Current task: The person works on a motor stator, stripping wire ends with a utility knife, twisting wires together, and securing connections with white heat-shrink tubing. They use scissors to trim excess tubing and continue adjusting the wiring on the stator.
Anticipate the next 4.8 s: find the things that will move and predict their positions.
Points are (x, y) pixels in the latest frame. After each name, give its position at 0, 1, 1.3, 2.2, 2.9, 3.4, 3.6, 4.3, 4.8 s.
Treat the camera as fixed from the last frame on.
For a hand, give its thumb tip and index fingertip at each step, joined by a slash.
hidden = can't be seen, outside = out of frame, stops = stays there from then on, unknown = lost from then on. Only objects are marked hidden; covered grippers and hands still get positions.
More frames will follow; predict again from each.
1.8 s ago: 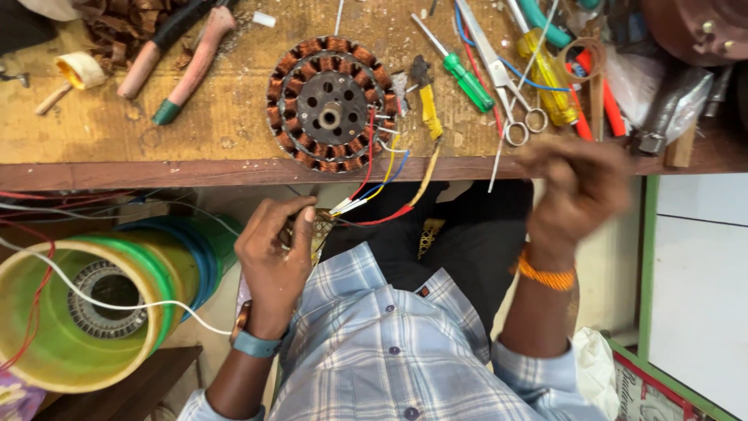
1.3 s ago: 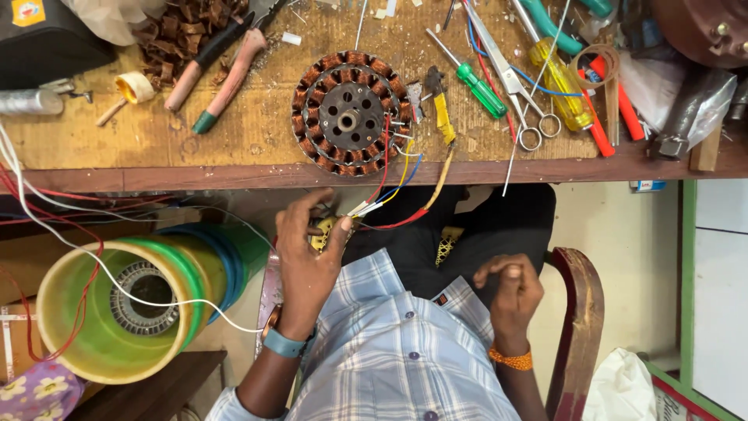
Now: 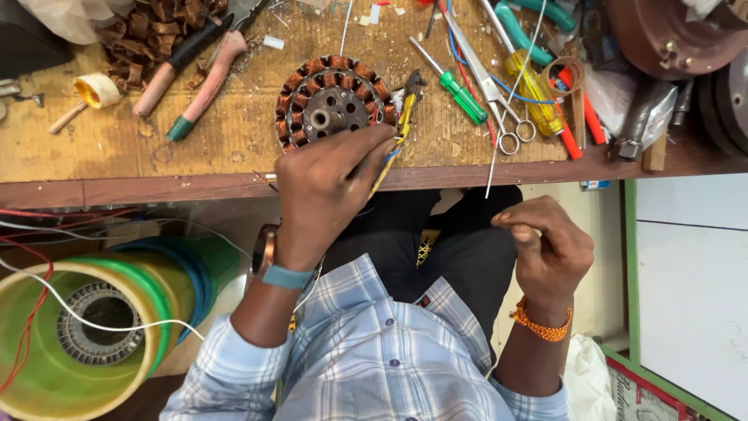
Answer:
yellow-handled knife-like tool with a red lead: (408, 109) (408, 109) (408, 109) (408, 109) (408, 109) (408, 109) (408, 109) (453, 110) (435, 133)
red, yellow and blue wires with white sleeves: (389, 158) (395, 154) (397, 152) (395, 145) (400, 143) (402, 137) (403, 131) (405, 124) (406, 117)
left hand: (390, 146)/(385, 131) (397, 162)/(389, 133) (397, 159)/(389, 132) (394, 153)/(385, 130) (393, 139)/(392, 123) (395, 133)/(387, 130) (397, 129)/(387, 133) (403, 128)/(391, 132) (406, 125)/(391, 129)
right hand: (513, 222)/(508, 218) (409, 151)/(424, 145) (430, 149)/(436, 136) (407, 140)/(421, 133) (410, 132)/(417, 121) (439, 98)/(437, 108) (406, 109)/(428, 112) (451, 114)/(457, 92) (439, 138)/(443, 125)

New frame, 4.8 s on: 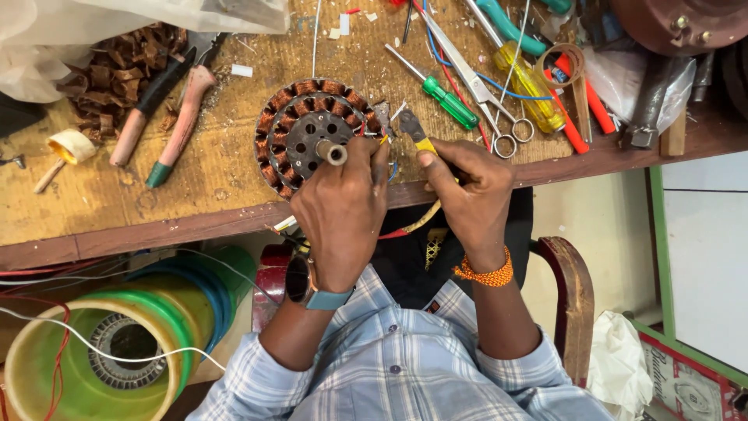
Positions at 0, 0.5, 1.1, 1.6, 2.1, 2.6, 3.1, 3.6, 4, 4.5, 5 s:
yellow-handled knife-like tool with a red lead: (423, 144) (419, 145) (418, 145) (419, 144) (417, 144) (418, 145) (418, 145) (409, 127) stops
red, yellow and blue wires with white sleeves: (383, 143) (386, 144) (387, 145) (387, 145) (386, 145) (386, 145) (385, 145) (341, 188) stops
left hand: (385, 150)/(369, 156) (385, 151)/(370, 159) (386, 150)/(371, 157) (387, 152)/(371, 157) (387, 150)/(370, 155) (387, 150)/(370, 155) (387, 151)/(369, 154) (363, 210)/(343, 208) (314, 299)/(308, 297) (240, 264)/(234, 251) (286, 263)/(270, 234)
right hand: (424, 156)/(428, 141) (421, 155)/(424, 140) (419, 156)/(425, 141) (420, 154)/(424, 141) (420, 154)/(425, 141) (419, 154)/(424, 141) (419, 155)/(422, 144) (420, 108)/(431, 131) (498, 253)/(478, 247) (511, 253)/(495, 252) (501, 260)/(493, 263)

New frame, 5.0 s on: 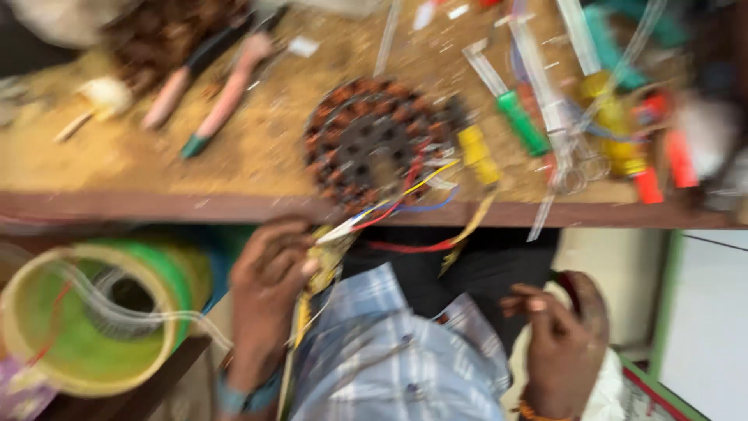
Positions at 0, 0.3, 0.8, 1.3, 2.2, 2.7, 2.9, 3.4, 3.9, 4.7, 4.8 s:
red, yellow and blue wires with white sleeves: (392, 205) (381, 216) (396, 258) (426, 270) (435, 255) (431, 245) (423, 245) (409, 245) (421, 238) (404, 261) (403, 272)
left hand: (315, 264)/(301, 229) (310, 253)/(306, 231) (325, 274)/(326, 256) (360, 295)/(361, 290) (347, 280)/(340, 263) (349, 264)/(338, 240) (350, 278)/(334, 232) (337, 268)/(332, 231) (324, 243)/(333, 228) (312, 265)/(319, 250) (299, 265)/(309, 254)
right hand: (537, 300)/(524, 298) (552, 319)/(536, 312) (369, 318)/(366, 290) (366, 299)/(374, 285) (358, 263)/(366, 256) (355, 255)/(363, 248) (353, 269)/(359, 255) (364, 263)/(359, 265) (368, 264)/(366, 257) (326, 293)/(329, 207) (334, 312)/(325, 238)

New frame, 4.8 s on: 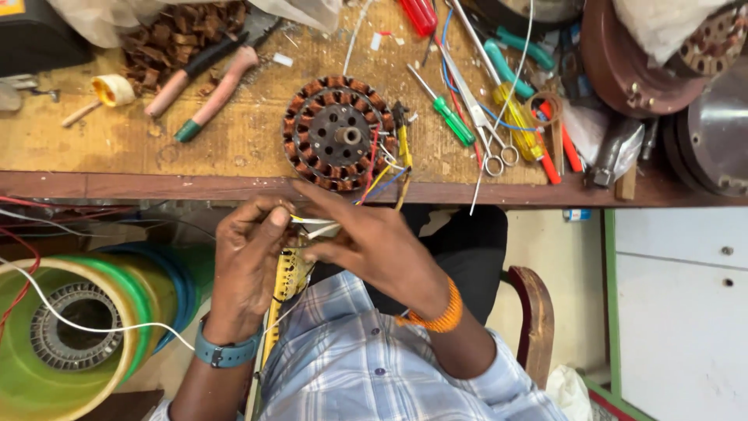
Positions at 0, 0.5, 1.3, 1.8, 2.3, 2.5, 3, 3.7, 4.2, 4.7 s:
red, yellow and blue wires with white sleeves: (365, 195) (330, 201) (311, 218) (306, 223) (304, 222) (302, 218) (313, 215) (307, 214) (301, 216) (309, 222)
left hand: (279, 214)/(287, 209) (263, 204)/(274, 202) (298, 225)/(296, 219) (296, 227)/(262, 184) (285, 229)/(243, 165) (291, 224)/(252, 164) (298, 227)/(303, 216) (297, 228)/(295, 215) (279, 218)/(285, 232) (312, 250)/(289, 226)
right hand: (309, 242)/(304, 171) (322, 244)/(308, 224) (318, 223)/(312, 210) (316, 228)/(307, 216) (304, 235)/(303, 209) (307, 222)/(303, 209) (329, 224)/(322, 217) (313, 221)/(316, 209) (309, 217)/(314, 205) (312, 226)/(320, 210)

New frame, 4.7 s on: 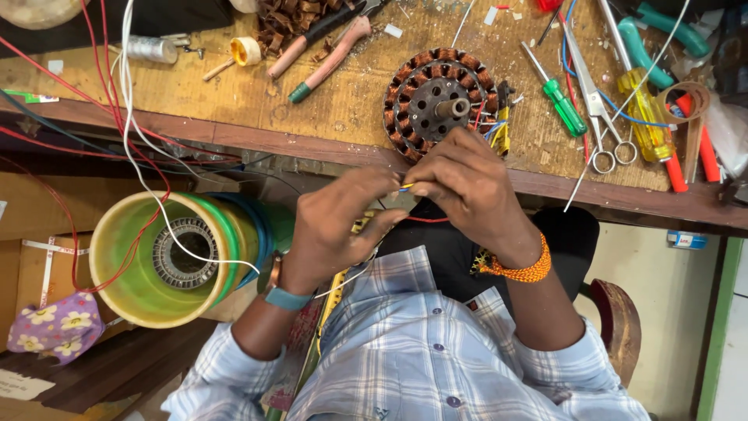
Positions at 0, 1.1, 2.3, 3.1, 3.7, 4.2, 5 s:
motor stator with copper windings: (441, 104) (441, 104) (445, 99) (449, 91) (449, 103) (456, 106) (457, 101)
red, yellow and blue wires with white sleeves: (404, 187) (397, 188) (407, 111) (405, 137) (417, 165) (439, 194) (397, 172)
left hand: (402, 214)/(387, 188) (390, 190)/(384, 201) (338, 63)/(353, 39) (364, 103)/(376, 123) (375, 144)/(387, 134) (396, 189)/(403, 177) (331, 145)/(350, 133)
right hand: (405, 192)/(415, 178) (403, 189)/(407, 182) (517, 145)/(511, 120) (431, 151)/(437, 133) (474, 136)/(486, 125) (480, 218)/(482, 193) (479, 200)/(475, 177)

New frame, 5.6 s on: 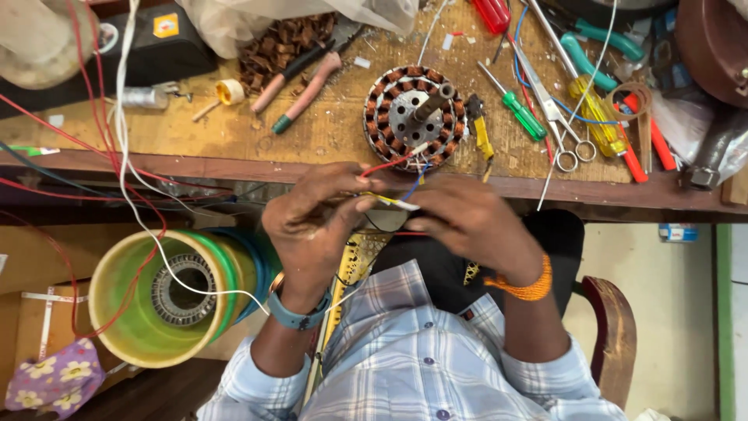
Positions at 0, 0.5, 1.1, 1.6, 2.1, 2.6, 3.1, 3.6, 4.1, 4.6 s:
motor stator with copper windings: (415, 118) (415, 118) (415, 118) (412, 116) (418, 109) (428, 110) stops
red, yellow and blue wires with white sleeves: (397, 193) (376, 196) (393, 177) (356, 195) (411, 168) (412, 168) (407, 170) (395, 183) (398, 179) (405, 175)
left hand: (365, 201)/(359, 182) (356, 195)/(365, 180) (373, 205)/(380, 185) (298, 169)/(307, 167) (415, 148)/(420, 126) (408, 148)/(414, 136) (402, 152)/(404, 141) (386, 169)/(382, 156) (396, 166)/(392, 146) (405, 153)/(407, 143)
right hand: (417, 224)/(411, 196) (384, 219)/(388, 196) (369, 223)/(388, 203) (429, 157)/(435, 141) (435, 146)/(430, 130) (421, 155)/(431, 139) (414, 156)/(421, 137) (414, 156)/(420, 145) (416, 155)/(423, 145) (420, 153)/(426, 141)

